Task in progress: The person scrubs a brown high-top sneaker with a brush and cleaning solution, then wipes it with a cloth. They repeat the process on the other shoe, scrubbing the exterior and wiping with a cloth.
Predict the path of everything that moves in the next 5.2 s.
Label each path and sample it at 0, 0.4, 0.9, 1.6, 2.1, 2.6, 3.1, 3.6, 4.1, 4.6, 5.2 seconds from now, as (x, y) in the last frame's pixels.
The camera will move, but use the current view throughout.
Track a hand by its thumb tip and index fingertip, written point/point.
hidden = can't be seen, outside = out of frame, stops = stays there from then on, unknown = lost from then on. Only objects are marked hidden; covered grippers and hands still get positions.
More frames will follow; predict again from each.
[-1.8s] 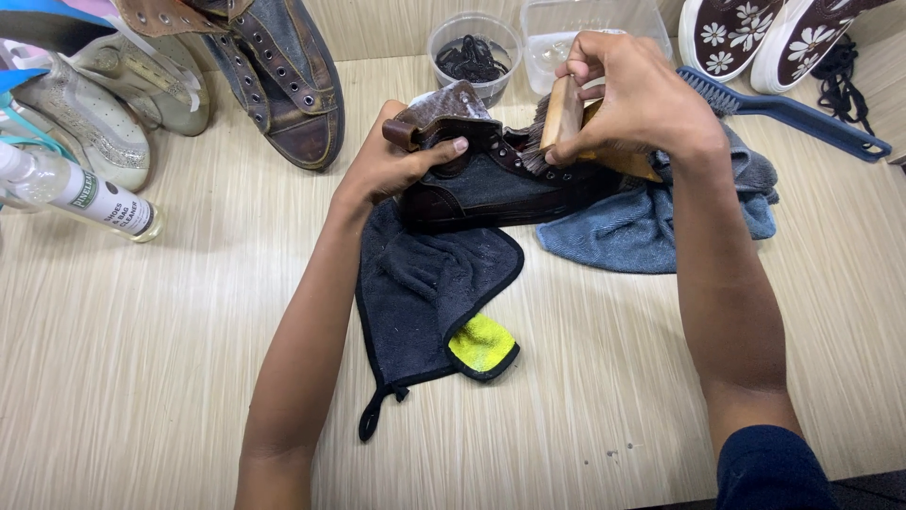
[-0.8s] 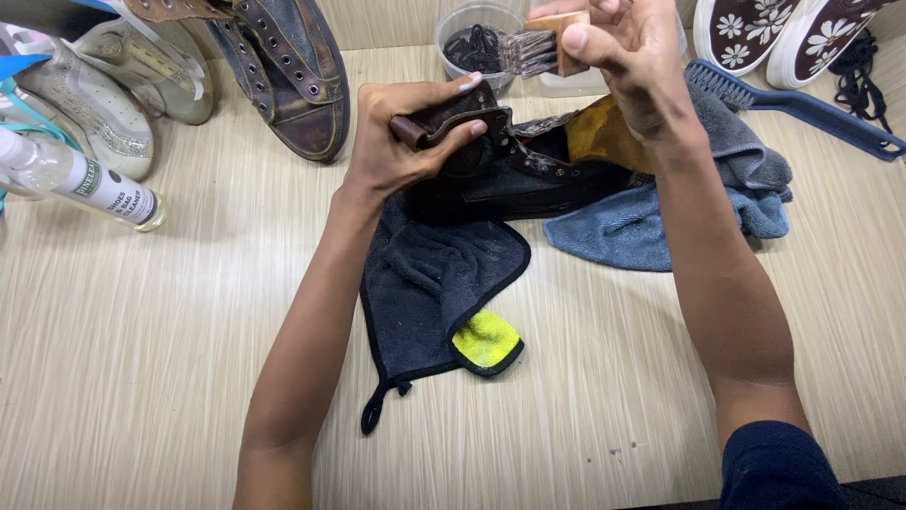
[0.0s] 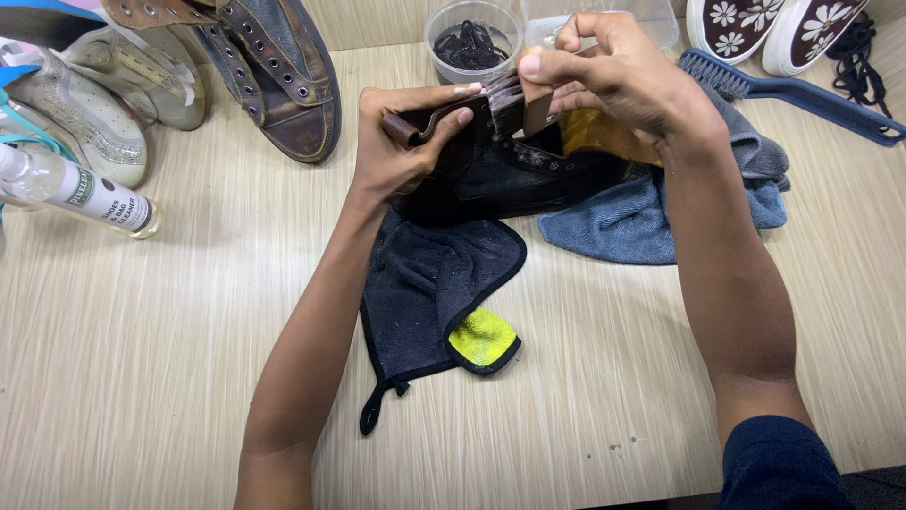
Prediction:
brown high-top sneaker: (507, 170) (508, 170) (501, 168) (492, 163) (468, 171) (482, 167) (490, 163) (545, 160) (537, 154) (501, 149) (498, 151)
wooden shoe brush: (527, 102) (519, 98) (513, 90) (502, 70) (475, 74) (551, 115) (574, 83) (660, 87) (662, 143) (526, 146) (533, 122)
left hand: (474, 111)/(476, 90) (472, 111)/(475, 87) (471, 173)/(477, 140) (470, 131)/(447, 86) (409, 106)/(447, 112) (419, 97)/(443, 115) (439, 109)/(435, 121) (504, 153)/(458, 150) (479, 190)/(464, 177) (502, 199)/(500, 66) (481, 168)/(489, 153)
right hand: (514, 90)/(578, 58) (511, 87)/(582, 51) (510, 84)/(570, 40) (496, 85)/(565, 21) (441, 103)/(507, 45) (527, 141)/(585, 73) (561, 128)/(615, 52) (661, 84)/(757, 53) (658, 141)/(642, 95) (527, 134)/(493, 110) (546, 82)/(512, 84)

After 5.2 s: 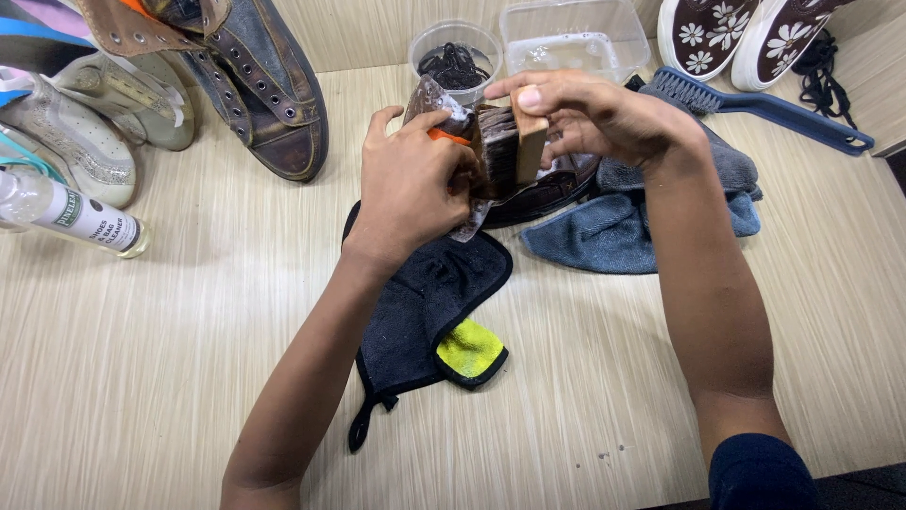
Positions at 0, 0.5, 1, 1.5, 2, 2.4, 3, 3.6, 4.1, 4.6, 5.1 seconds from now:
brown high-top sneaker: (484, 167) (484, 164) (480, 169) (492, 168) (487, 174) (486, 179) (464, 185) (471, 180) (484, 179) (479, 179) (498, 180)
wooden shoe brush: (517, 139) (518, 160) (515, 151) (558, 127) (553, 149) (541, 162) (462, 139) (457, 101) (421, 179) (512, 91) (632, 127)
left hand: (468, 184)/(476, 168) (522, 199)/(453, 150) (488, 164)/(447, 148) (447, 171)/(453, 119) (461, 179)/(455, 163) (451, 173)/(448, 142) (432, 124)/(421, 145) (429, 112)/(403, 146) (422, 116)/(416, 146) (432, 114)/(403, 147) (448, 164)/(430, 142)
right hand: (526, 102)/(495, 104) (531, 117)/(531, 146) (544, 86)/(537, 130) (563, 83)/(557, 131) (543, 124)/(553, 154) (515, 148)/(546, 177) (466, 176)/(503, 93) (474, 153)/(497, 62) (452, 213)/(487, 120) (501, 130)/(548, 51) (644, 112)/(662, 86)

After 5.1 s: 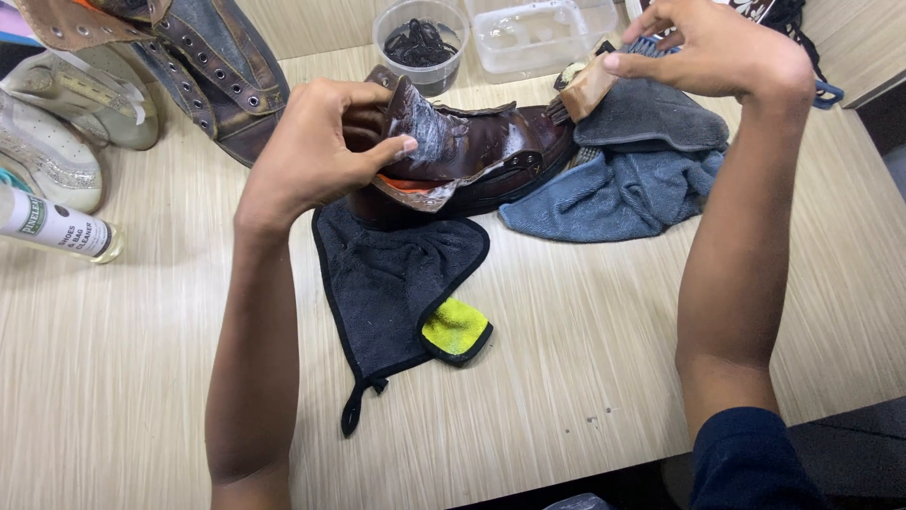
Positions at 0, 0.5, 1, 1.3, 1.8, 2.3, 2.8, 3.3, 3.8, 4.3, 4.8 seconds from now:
brown high-top sneaker: (467, 156) (457, 156) (398, 164) (423, 168) (469, 152) (421, 158) (444, 133) (419, 131) (449, 128) (416, 188) (433, 168)
wooden shoe brush: (586, 88) (607, 96) stops
grey microfiber cloth: (651, 120) (815, 88) (456, 181) (478, 142) (562, 73) (461, 146) (512, 100) (462, 115) (501, 95) (423, 96) (447, 102)
left hand: (415, 142)/(395, 121) (389, 152)/(404, 98) (345, 148)/(395, 116) (386, 139)/(381, 98) (425, 166)/(416, 162) (409, 60)/(391, 93) (398, 71)/(382, 94) (414, 77)/(394, 91) (421, 70)/(399, 82) (422, 32)/(458, 85) (422, 21)/(415, 100)
right hand: (612, 77)/(629, 49) outside/(826, 10) (521, 192)/(479, 176) (547, 117)/(559, 139) (600, 42)/(614, 24) (433, 220)/(417, 159) (525, 152)/(504, 118) (455, 153)/(440, 96) (534, 72)/(538, 101) (405, 174)/(441, 70) (470, 122)/(494, 123)

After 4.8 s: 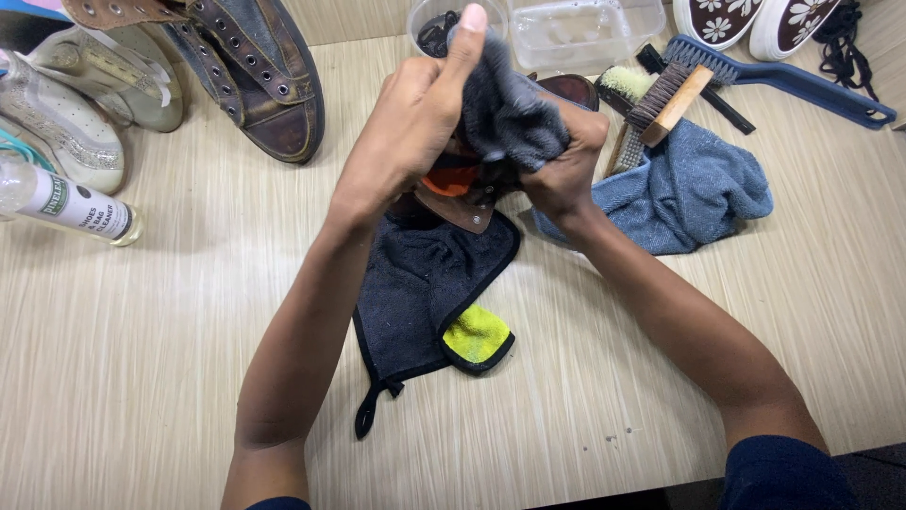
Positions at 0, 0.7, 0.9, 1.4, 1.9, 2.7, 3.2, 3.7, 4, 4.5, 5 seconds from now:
brown high-top sneaker: (474, 177) (454, 187) (466, 150) (453, 144) (477, 195) (443, 211) (463, 205) (490, 190) (485, 194) (481, 192) (534, 200)
grey microfiber cloth: (510, 113) (487, 124) (532, 106) (482, 132) (655, 49) (474, 175) (521, 163) (466, 116) (448, 125) (491, 16) (416, 176)
left hand: (478, 21)/(460, 103) (419, 127)/(456, 103) (445, 102)/(472, 73) (442, 105)/(480, 84) (447, 136)/(520, 118) (411, 111)/(428, 104) (336, 49)/(387, 57) (355, 94)/(422, 104) (334, 109)/(417, 112) (330, 117)/(380, 138) (389, 110)/(386, 85)
right hand: (510, 127)/(536, 130) (496, 157)/(483, 118) (541, 122)/(569, 131) (470, 173)/(463, 98) (719, 35)/(687, 7) (467, 182)/(456, 140) (494, 163)/(490, 149) (488, 89)/(447, 71) (469, 99)/(453, 104) (507, 6)/outside (393, 214)/(382, 152)

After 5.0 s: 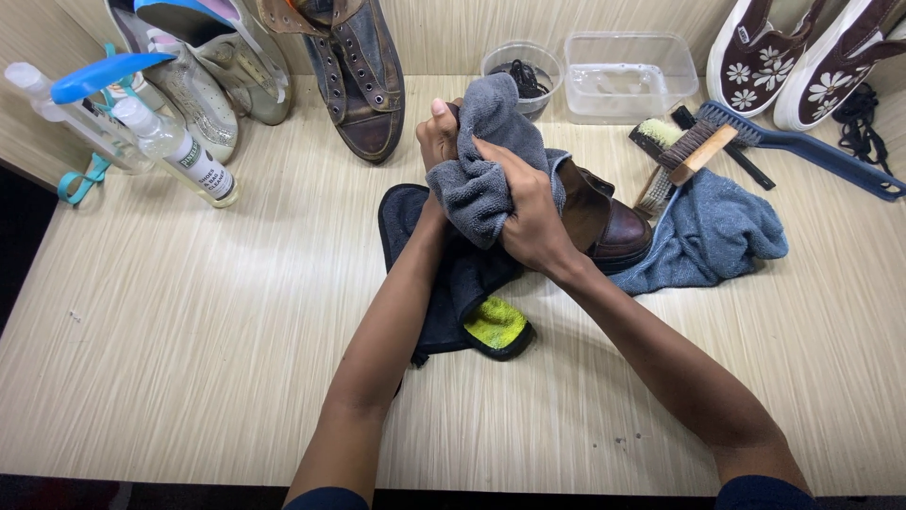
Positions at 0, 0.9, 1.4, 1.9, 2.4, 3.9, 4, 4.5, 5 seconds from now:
brown high-top sneaker: (573, 210) (587, 210) (548, 193) (548, 195) (566, 193) (545, 203) (544, 205) (542, 187) (543, 197)
grey microfiber cloth: (488, 159) (506, 171) (633, 110) (540, 180) (516, 168) (526, 177) (537, 161) (622, 103) (549, 147)
left hand: (465, 121)/(466, 102) (446, 109)/(469, 138) (457, 87)/(459, 134) (486, 79)/(458, 124) (493, 116)/(491, 130) (484, 149)/(477, 153) (479, 144)/(475, 152) (478, 128)/(483, 127) (481, 125)/(484, 126)
right hand: (466, 186)/(466, 138) (503, 207)/(485, 168) (620, 130)/(632, 91) (577, 175)/(530, 170) (538, 193)/(523, 105) (557, 210)/(543, 204) (560, 190)/(548, 189) (639, 105)/(655, 85) (598, 162)/(572, 133)

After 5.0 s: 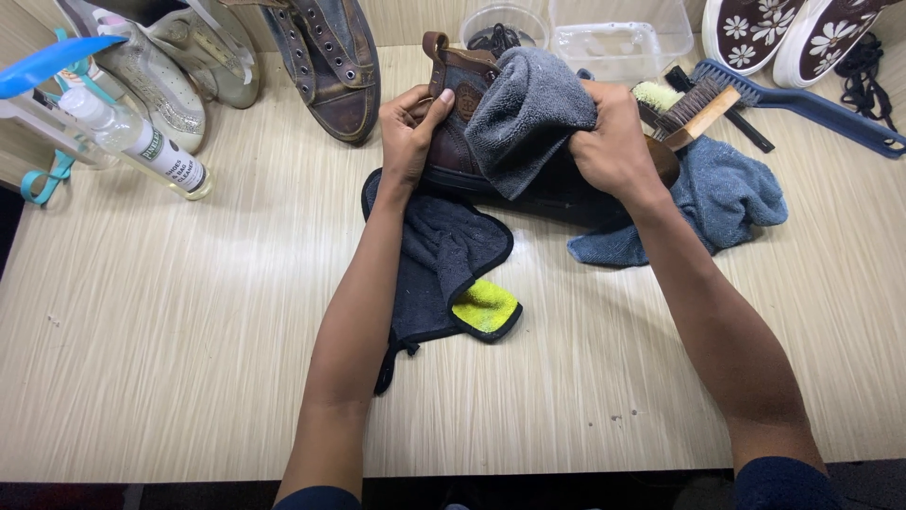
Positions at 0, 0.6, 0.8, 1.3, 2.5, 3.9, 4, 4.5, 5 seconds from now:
brown high-top sneaker: (524, 170) (523, 180) (526, 178) (524, 176) (499, 170) (490, 161) (491, 163) (544, 162) (540, 163)
grey microfiber cloth: (527, 116) (535, 128) (606, 77) (711, 87) (597, 89) stops
left hand: (453, 95)/(457, 95) (445, 115)/(440, 128) (432, 138)/(432, 135) (437, 135)/(436, 130) (411, 191)/(382, 143) (425, 50)/(430, 67) (419, 49)/(425, 59) (431, 79)/(429, 63) (428, 90)/(406, 60)
right hand: (580, 130)/(551, 99) (583, 132)/(551, 116) (656, 76)/(624, 32) (770, 58)/(783, 43) (566, 82)/(565, 107) (518, 123)/(510, 83) (527, 135)/(514, 73) (552, 132)/(508, 119) (645, 137)/(633, 127)

